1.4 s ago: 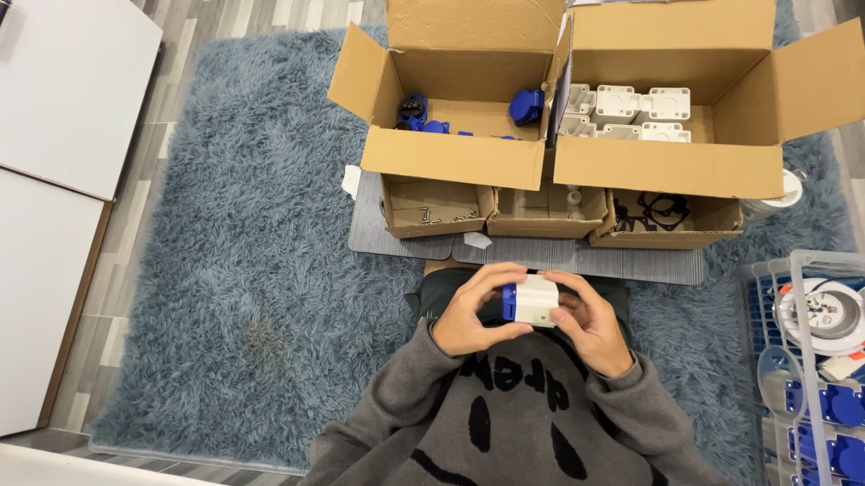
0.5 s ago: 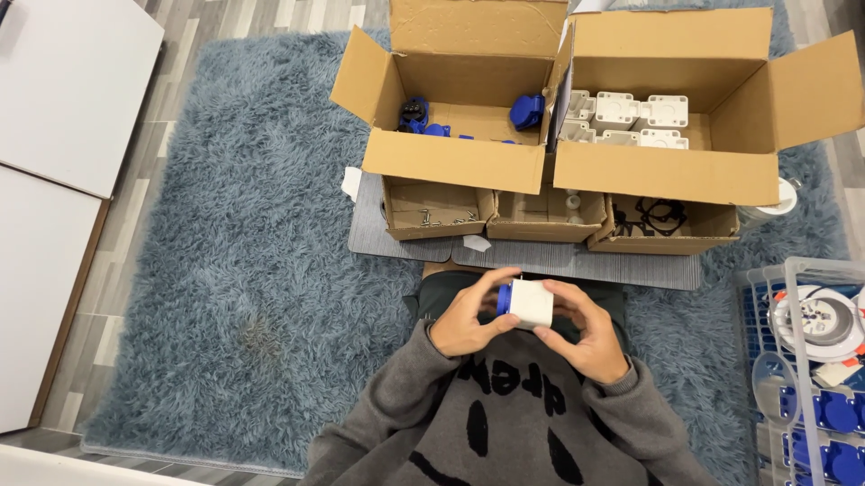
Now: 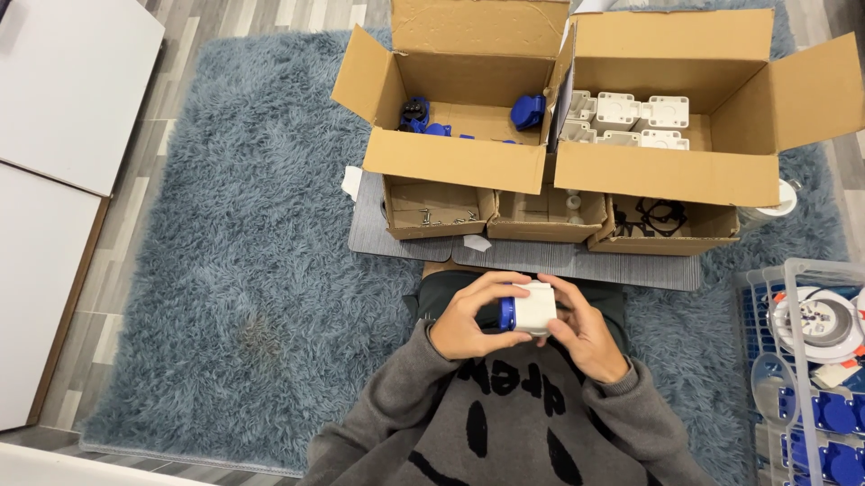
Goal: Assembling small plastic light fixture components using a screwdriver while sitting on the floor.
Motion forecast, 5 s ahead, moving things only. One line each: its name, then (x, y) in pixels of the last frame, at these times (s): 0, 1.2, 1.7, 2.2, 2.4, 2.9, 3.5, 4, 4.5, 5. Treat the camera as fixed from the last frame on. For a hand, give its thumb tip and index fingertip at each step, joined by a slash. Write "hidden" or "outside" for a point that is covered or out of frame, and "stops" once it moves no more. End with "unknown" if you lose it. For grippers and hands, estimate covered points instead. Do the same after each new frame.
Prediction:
left hand: (530, 337)/(530, 292) (525, 337)/(523, 275) (525, 329)/(524, 277) (520, 319)/(522, 276) (526, 327)/(525, 278) (527, 338)/(524, 275) (517, 311)/(523, 276) (525, 341)/(529, 283) (516, 308)/(525, 284) (528, 343)/(532, 292)
right hand: (549, 318)/(542, 272) (548, 318)/(550, 268) (539, 327)/(548, 265) (535, 332)/(547, 284) (536, 334)/(546, 274) (542, 321)/(545, 272) (532, 328)/(535, 291) (552, 309)/(542, 275) (530, 334)/(532, 295) (539, 321)/(531, 287)

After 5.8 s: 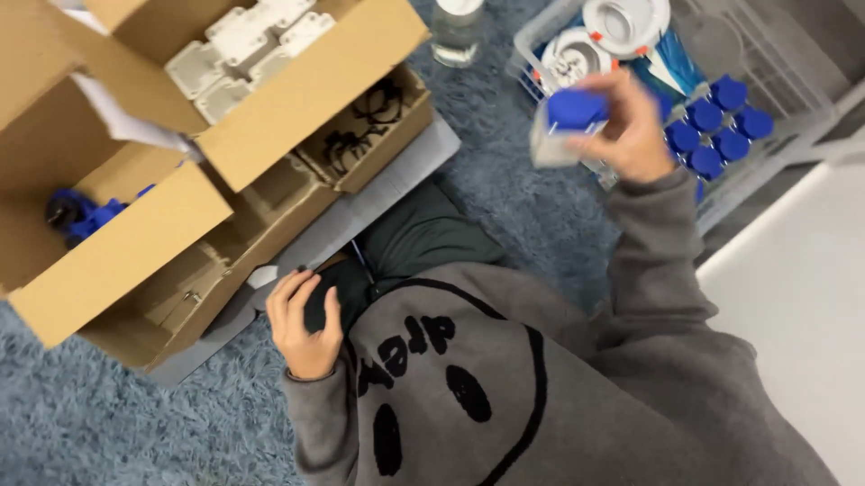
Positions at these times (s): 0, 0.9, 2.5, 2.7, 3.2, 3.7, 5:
assembled blue and white socket: (570, 126) (685, 87) hidden hidden hidden hidden hidden
blue socket cover with black core: (70, 212) (70, 212) hidden hidden hidden outside (291, 296)
left hand: (333, 290)/(318, 279) (337, 288)/(324, 277) (87, 221)/(23, 192) (86, 219)/(58, 195) (89, 219)/(71, 200) (32, 225)/outside (323, 287)/(295, 276)
right hand: (568, 147)/(584, 90) (676, 100)/(690, 68) unknown

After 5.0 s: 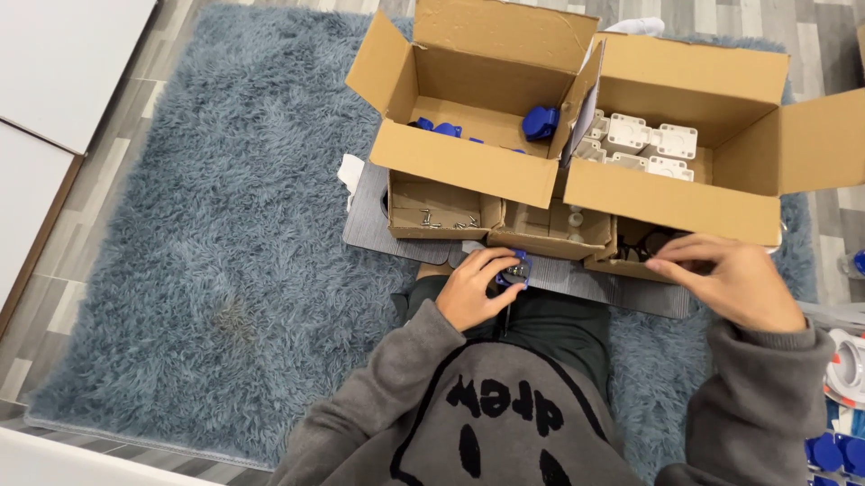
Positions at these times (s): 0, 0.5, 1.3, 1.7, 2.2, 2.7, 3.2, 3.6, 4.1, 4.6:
blue socket cover with black core: (512, 269) (518, 268) (527, 265) stops
black rubber gasket: (654, 248) (664, 272) (565, 280) (535, 268) (529, 265) stops
left hand: (519, 285)/(517, 260) (528, 292)/(520, 259) (529, 285)/(519, 250) (522, 273)/(528, 271) (512, 267)/(520, 267) (515, 269)/(520, 267) (514, 272)/(517, 271) (515, 274)/(517, 276) (525, 286)/(502, 276) (525, 286)/(506, 266)
right hand: (660, 268)/(661, 265) (664, 284)/(679, 274) (585, 289)/(589, 281) (550, 280)/(550, 278) (544, 276)/(542, 273) (541, 273)/(540, 271) (545, 279)/(541, 277) (543, 282)/(539, 281) stops

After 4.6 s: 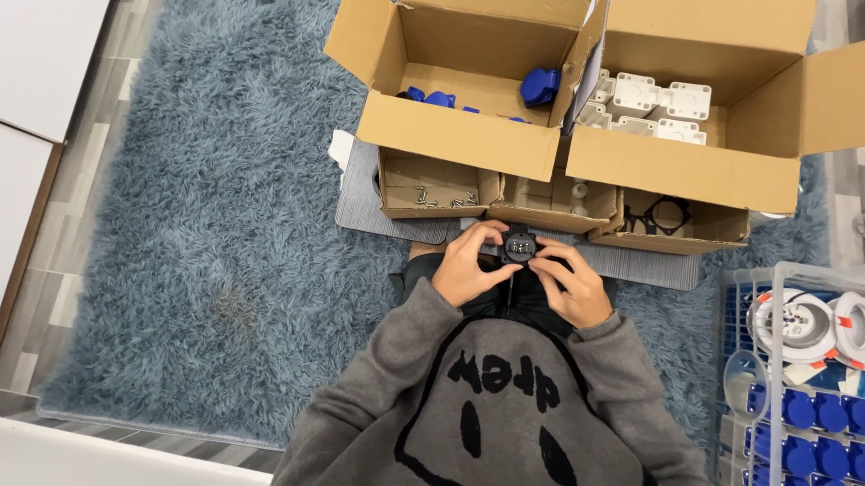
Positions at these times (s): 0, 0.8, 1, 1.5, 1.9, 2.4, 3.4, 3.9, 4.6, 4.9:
blue socket cover with black core: (519, 246) (528, 267) (529, 272) (529, 277) (526, 277) (521, 268) (507, 267) (510, 267) (495, 257) (492, 248)
black rubber gasket: (519, 244) (528, 264) (529, 268) (529, 273) (526, 273) (521, 265) (507, 264) (510, 264) (496, 255) (495, 248)
white square socket housing: (680, 132) (680, 132) (680, 132) (680, 132) (680, 132) (680, 132) (682, 133) (680, 127) (669, 210) (583, 244)
left hand: (518, 264)/(498, 245) (519, 282)/(517, 260) (522, 289)/(521, 260) (515, 275)/(518, 265) (512, 271)/(514, 264) (504, 271)/(522, 240) (493, 283)/(516, 243) (496, 285)/(517, 244) (480, 261)/(502, 236) (484, 256)/(493, 222)
right hand: (534, 262)/(530, 261) (545, 260)/(544, 252) (546, 264)/(545, 258) (546, 269)/(542, 266) (542, 269)/(541, 265) (542, 260)/(546, 239) (660, 137)/(712, 126) (677, 141)/(707, 136) (659, 249)/(706, 184) (560, 274)/(596, 226)

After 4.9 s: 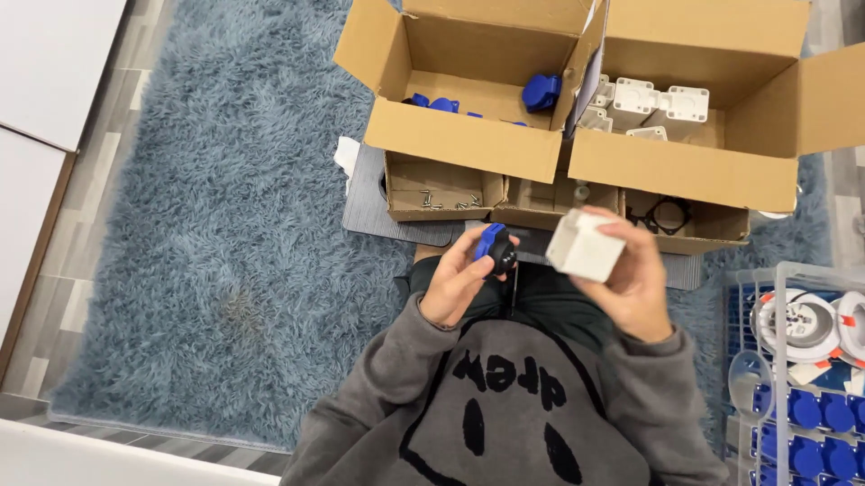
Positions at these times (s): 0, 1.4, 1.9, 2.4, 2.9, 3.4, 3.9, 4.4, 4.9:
blue socket cover with black core: (496, 250) (495, 284) (495, 269) (497, 251) (510, 249) (510, 250) (503, 256) (510, 270) (519, 282)
white square socket housing: (585, 244) (526, 282) (518, 262) (516, 249) (527, 245) (527, 246) (523, 254) (527, 269) (524, 265)
small white threaded cap: hidden hidden hidden hidden hidden hidden (543, 253) (545, 270) (550, 270)
left hand: (488, 257)/(497, 224) (500, 282)/(528, 240) (505, 266)/(516, 237) (502, 247)/(509, 227) (519, 244)/(519, 224) (518, 243)/(519, 223) (511, 246)/(521, 224) (521, 266)/(525, 237) (540, 290)/(533, 248)
right hand: (564, 274)/(598, 226) (509, 314)/(535, 270) (545, 193)/(556, 207) (518, 197)/(530, 214) (513, 201)/(512, 215) (521, 201)/(517, 213) (547, 258)/(543, 240) (544, 281)/(544, 268) (548, 275)/(548, 269)

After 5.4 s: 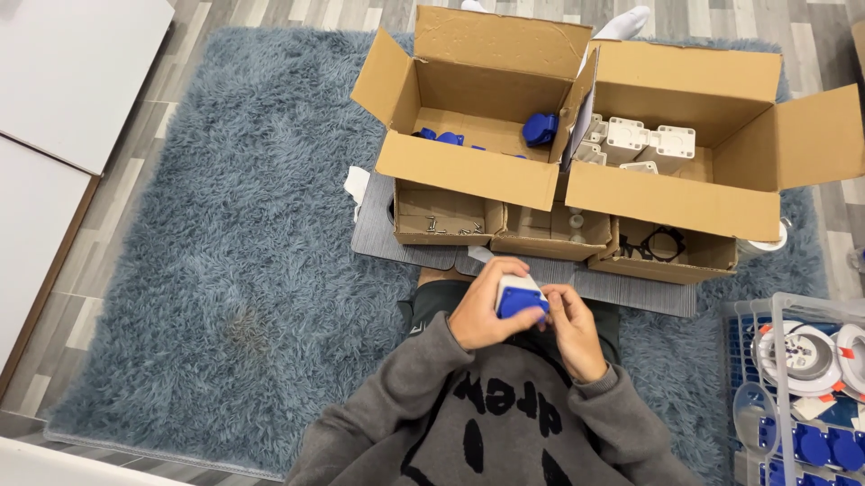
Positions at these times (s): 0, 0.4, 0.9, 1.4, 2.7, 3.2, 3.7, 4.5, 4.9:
blue socket cover with black core: (522, 305) (522, 280) (519, 269) stops
white square socket housing: (519, 288) (504, 282) (505, 274) stops
orange-handled screwdriver: hidden hidden hidden (527, 326) (566, 253) (497, 221) (505, 225) (595, 262) (598, 269)
small metal screw: hidden hidden hidden hidden hidden hidden (436, 220) (462, 255) (469, 264)
left hand: (537, 312)/(522, 273) (527, 303)/(512, 260) (528, 295)/(505, 250) (518, 328)/(509, 300) (521, 325)/(529, 309) (518, 328)/(528, 316) (514, 325)/(523, 314) (465, 270)/(460, 240) (470, 274)/(472, 261)
right hand: (550, 292)/(535, 293) (528, 335)/(509, 332) (532, 324)/(520, 319) (542, 348)/(540, 334) (595, 271)/(629, 255) (505, 230)/(524, 215) (514, 232)/(533, 218) (640, 273)/(684, 253) (641, 285)/(686, 261)

